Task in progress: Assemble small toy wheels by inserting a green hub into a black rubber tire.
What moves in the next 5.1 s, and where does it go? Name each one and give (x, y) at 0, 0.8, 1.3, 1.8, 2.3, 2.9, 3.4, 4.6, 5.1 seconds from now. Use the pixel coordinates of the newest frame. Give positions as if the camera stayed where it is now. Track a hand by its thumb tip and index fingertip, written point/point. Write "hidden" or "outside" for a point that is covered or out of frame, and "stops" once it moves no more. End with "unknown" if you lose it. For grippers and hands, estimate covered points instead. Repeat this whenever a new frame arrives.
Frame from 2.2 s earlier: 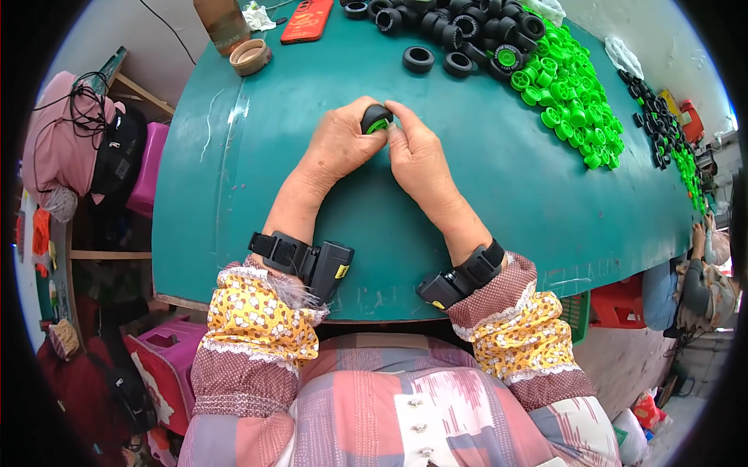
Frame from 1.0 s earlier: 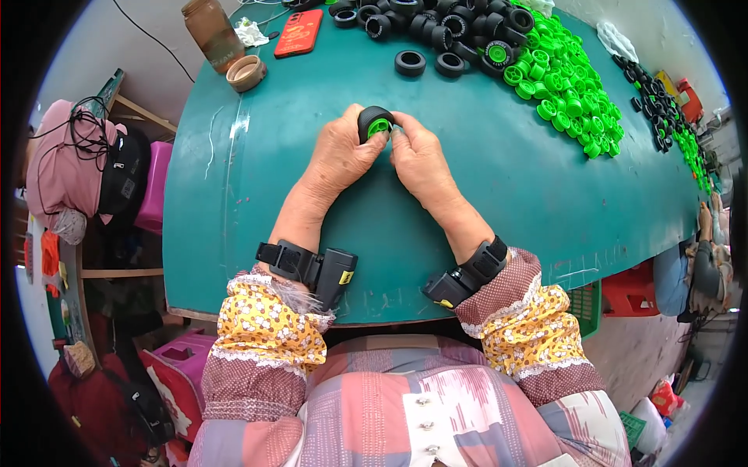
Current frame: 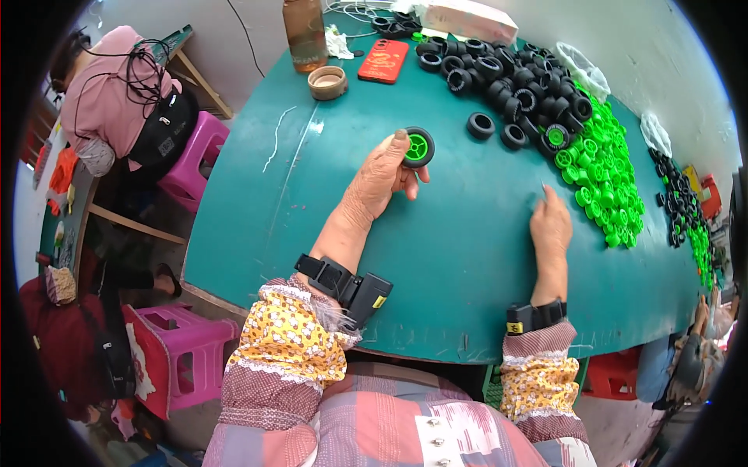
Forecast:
black toy tire with green hub: (416, 147) (444, 171) (445, 179) (445, 179) (449, 174) (453, 187) (453, 190) (444, 184) (457, 196)
yellow-handled screwdriver: (546, 190) (546, 227) stops
left hand: (408, 132)/(422, 150) (446, 173)/(449, 156) (447, 179)/(453, 161) (446, 171)/(451, 162) (456, 161)/(449, 166) (461, 158)/(450, 173) (455, 161)/(445, 173) (456, 188)/(452, 172) (465, 203)/(460, 184)
right hand: (541, 202)/(546, 189) (456, 172)/(452, 157) (459, 182)/(457, 172) (439, 195)/(465, 157) (451, 186)/(456, 163) (471, 171)/(448, 194) (474, 171)/(451, 196) (464, 179)/(450, 182) (474, 181)/(459, 200)

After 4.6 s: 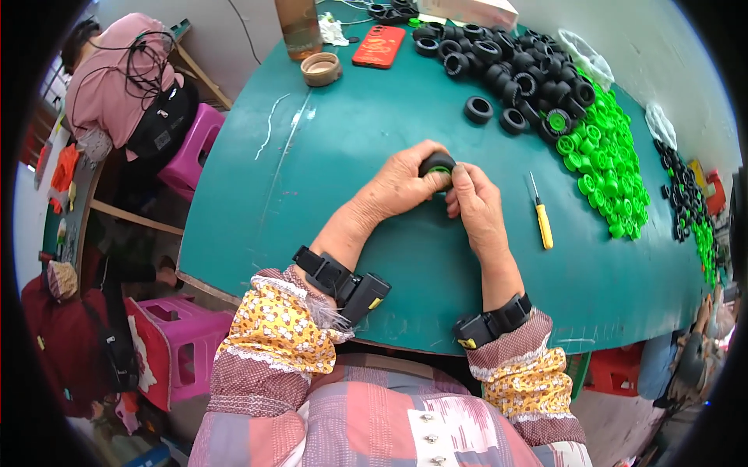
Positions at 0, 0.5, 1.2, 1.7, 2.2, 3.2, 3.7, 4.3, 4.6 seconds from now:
black toy tire with green hub: (438, 170) (451, 183) (392, 132) (412, 151) (416, 154) (412, 154) (424, 159) (430, 153) (444, 149)
yellow-handled screwdriver: (541, 215) (541, 215) (546, 200) (587, 208) stops
left hand: (451, 175)/(447, 158) (460, 190)/(455, 171) (371, 110)/(392, 120) (401, 122)/(411, 139) (420, 125)/(412, 143) (418, 125)/(422, 136) (421, 165)/(431, 160) (427, 161)/(432, 131) (433, 151)/(436, 134)
right hand: (458, 166)/(445, 169) (469, 167)/(454, 187) (543, 196)/(546, 194) (432, 148)/(423, 151) (426, 136)/(414, 147) (395, 176)/(423, 129) (410, 174)/(435, 128) (408, 175)/(424, 143) (414, 158)/(445, 147)

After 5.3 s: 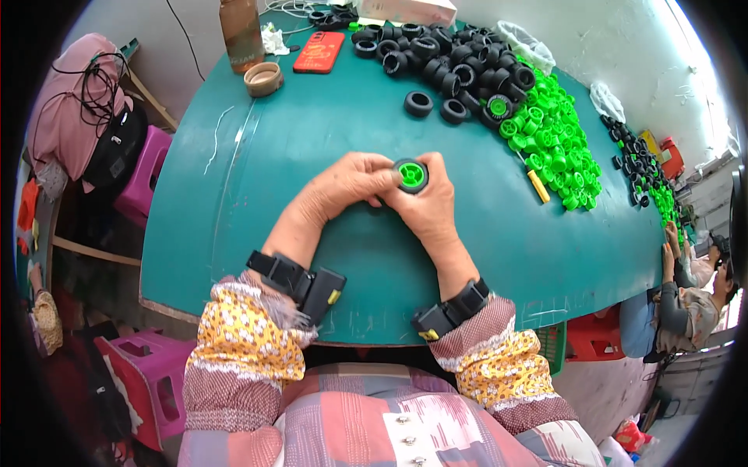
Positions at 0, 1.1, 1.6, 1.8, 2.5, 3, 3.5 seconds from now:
black toy tire with green hub: (410, 176) (380, 168) (383, 169) (378, 175) (384, 168) (380, 165) (376, 165)
left hand: (399, 175)/(404, 178) (381, 167)/(376, 135) (383, 170)/(383, 140) (381, 170)/(380, 140) (380, 160)/(372, 136) (377, 164)/(369, 131) (371, 162)/(365, 128)
right hand: (384, 182)/(412, 168) (361, 187)/(375, 153) (361, 187)/(376, 156) (363, 198)/(371, 162) (364, 183)/(385, 155) (364, 185)/(387, 151) (367, 190)/(390, 145)

